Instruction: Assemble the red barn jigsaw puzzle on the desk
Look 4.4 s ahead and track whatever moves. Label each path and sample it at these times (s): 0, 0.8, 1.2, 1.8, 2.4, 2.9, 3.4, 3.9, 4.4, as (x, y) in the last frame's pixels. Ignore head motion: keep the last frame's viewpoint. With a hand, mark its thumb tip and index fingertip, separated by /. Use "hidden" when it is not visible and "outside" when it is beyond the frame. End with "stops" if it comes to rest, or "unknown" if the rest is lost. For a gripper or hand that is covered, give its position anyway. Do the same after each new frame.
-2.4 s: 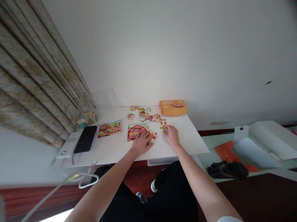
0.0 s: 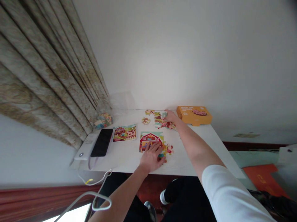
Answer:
light blue cloud puzzle piece: (164, 115) (168, 134) stops
left hand: (164, 157)/(164, 149) (164, 156)/(165, 148) (160, 141)/(162, 137) stops
right hand: (165, 118)/(165, 111) (170, 134)/(170, 130) (168, 134)/(168, 132) (168, 134)/(167, 131) (183, 138)/(183, 135) unknown

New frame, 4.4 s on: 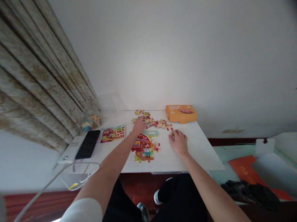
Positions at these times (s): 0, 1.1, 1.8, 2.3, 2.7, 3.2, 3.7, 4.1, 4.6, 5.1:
yellow-green patterned puzzle piece: (135, 121) (137, 124) (162, 139) (165, 137) (162, 138) (156, 139) (155, 138) stops
left hand: (146, 123)/(145, 117) (140, 126)/(140, 121) (157, 139)/(160, 135) (154, 146)/(154, 139) (154, 148)/(152, 140) (153, 148)/(153, 140) (154, 148)/(154, 140) (153, 148)/(154, 141) (139, 121)/(138, 117) (141, 114)/(137, 111)
right hand: (171, 135)/(171, 132) (171, 135)/(172, 131) (166, 140)/(164, 136) (167, 137)/(167, 136) (163, 138)/(162, 134) (158, 138)/(156, 136) (157, 139)/(156, 138) (156, 139)/(155, 138) (156, 139)/(155, 137) (155, 138)/(155, 134)

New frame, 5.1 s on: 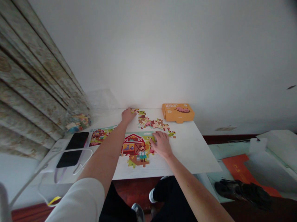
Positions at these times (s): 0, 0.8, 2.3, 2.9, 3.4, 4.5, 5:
green and peach puzzle piece: (133, 112) (130, 138) (126, 155) (127, 154) hidden hidden hidden
red and yellow-green puzzle piece: hidden hidden hidden hidden (140, 122) (132, 121) (132, 122)
left hand: (135, 113)/(132, 109) (132, 139)/(131, 133) (127, 162)/(131, 155) (126, 162)/(131, 154) (129, 155)/(132, 147) (128, 155)/(131, 150) (127, 156)/(131, 151)
right hand: (151, 139)/(151, 135) (151, 139)/(152, 135) (137, 151)/(137, 141) (137, 150)/(137, 141) (139, 148)/(139, 142) (136, 117)/(137, 115) (140, 115)/(141, 111)

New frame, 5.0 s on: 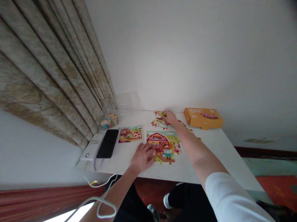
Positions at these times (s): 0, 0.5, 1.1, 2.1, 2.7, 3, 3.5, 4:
lime green puzzle piece: (164, 115) (181, 122) (188, 144) (180, 141) stops
left hand: (153, 155)/(155, 151) (153, 154)/(155, 150) (158, 151)/(160, 146) (179, 154)/(175, 142) (179, 154)/(176, 143) (179, 155)/(180, 146) (179, 154)/(180, 146) (175, 154)/(177, 148)
right hand: (162, 117)/(162, 113) (182, 122)/(183, 120) (192, 143)/(188, 142) (184, 144)/(180, 140) (183, 144)/(179, 140) (184, 145)/(178, 140) (182, 146)/(178, 140) (185, 135)/(183, 132)

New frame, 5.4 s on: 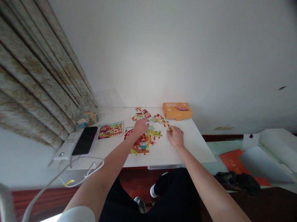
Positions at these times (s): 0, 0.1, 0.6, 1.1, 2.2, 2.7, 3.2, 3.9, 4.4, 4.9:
brown and pink puzzle piece: (148, 115) (148, 115) (148, 115) (148, 115) (152, 127) (142, 143) (142, 145) (130, 155) stops
left hand: (147, 124)/(148, 122) (147, 117)/(146, 113) (148, 114)/(144, 110) unknown
right hand: (169, 130)/(169, 127) (169, 130)/(169, 127) (168, 130)/(169, 127) (168, 130)/(168, 126) (168, 130)/(170, 127) (145, 149)/(142, 142) (144, 150)/(144, 145) (130, 162)/(127, 158) stops

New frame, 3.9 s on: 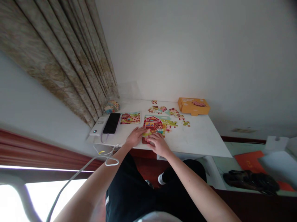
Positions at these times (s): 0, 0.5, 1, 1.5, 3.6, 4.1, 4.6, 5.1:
pink patterned puzzle piece: (163, 109) (163, 109) (163, 109) (163, 109) (162, 123) (154, 140) (153, 140) (152, 141)
left hand: (141, 134)/(148, 131) (142, 135)/(148, 133) (143, 135)/(148, 133) (145, 134)/(148, 133) (147, 138)/(149, 131) (149, 143)/(151, 134) (149, 144)/(152, 138) (148, 143)/(151, 138)
right hand: (147, 144)/(145, 141) (148, 143)/(145, 141) (147, 143)/(144, 140) (147, 143)/(145, 141) (163, 122)/(163, 120) (153, 138)/(154, 137) (153, 138)/(154, 137) (176, 132)/(175, 132)

